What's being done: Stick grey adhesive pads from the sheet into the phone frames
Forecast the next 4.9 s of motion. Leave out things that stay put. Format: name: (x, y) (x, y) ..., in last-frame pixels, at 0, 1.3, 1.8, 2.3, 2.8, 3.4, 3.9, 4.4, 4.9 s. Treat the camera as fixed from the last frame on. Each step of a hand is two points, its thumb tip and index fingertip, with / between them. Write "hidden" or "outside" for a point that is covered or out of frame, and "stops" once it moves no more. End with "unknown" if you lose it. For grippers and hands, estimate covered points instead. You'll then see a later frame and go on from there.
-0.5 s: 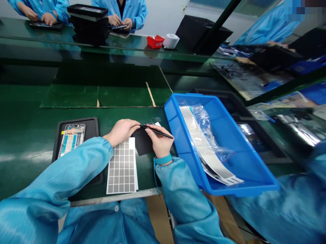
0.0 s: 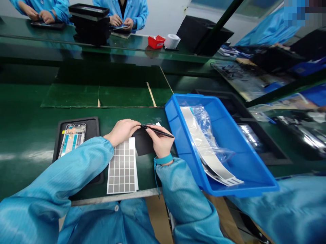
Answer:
black tweezers: (158, 131) (170, 130) (94, 129) (86, 126) (86, 127) (88, 127) (111, 114) (147, 147) (148, 147)
small adhesive patch: hidden (155, 125) (79, 138) (73, 136) (73, 136) (74, 136) stops
left hand: (140, 126)/(141, 126) (83, 131)/(83, 127) (78, 173)/(78, 166) (65, 145)/(69, 138) (65, 146)/(71, 139) (65, 146)/(72, 139) (64, 148)/(72, 139) (120, 150)/(120, 147) (126, 152)/(130, 144)
right hand: (147, 129)/(149, 126) (154, 126)/(159, 126) (75, 134)/(85, 133) (72, 132)/(79, 133) (73, 132)/(78, 133) (74, 133)/(80, 133) (94, 116)/(103, 115) (136, 147)/(139, 145) (136, 147)/(138, 145)

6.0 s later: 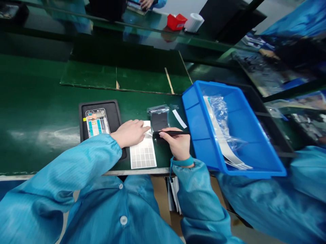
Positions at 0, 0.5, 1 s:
black tweezers: (172, 133) (166, 138) (144, 135)
grey adhesive pad: (150, 134) (139, 139) (122, 138)
left hand: (143, 134)/(149, 128) (136, 138)/(137, 139) (120, 136)/(121, 137)
right hand: (160, 132)/(162, 130) (149, 138)/(154, 135) (129, 135)/(134, 133)

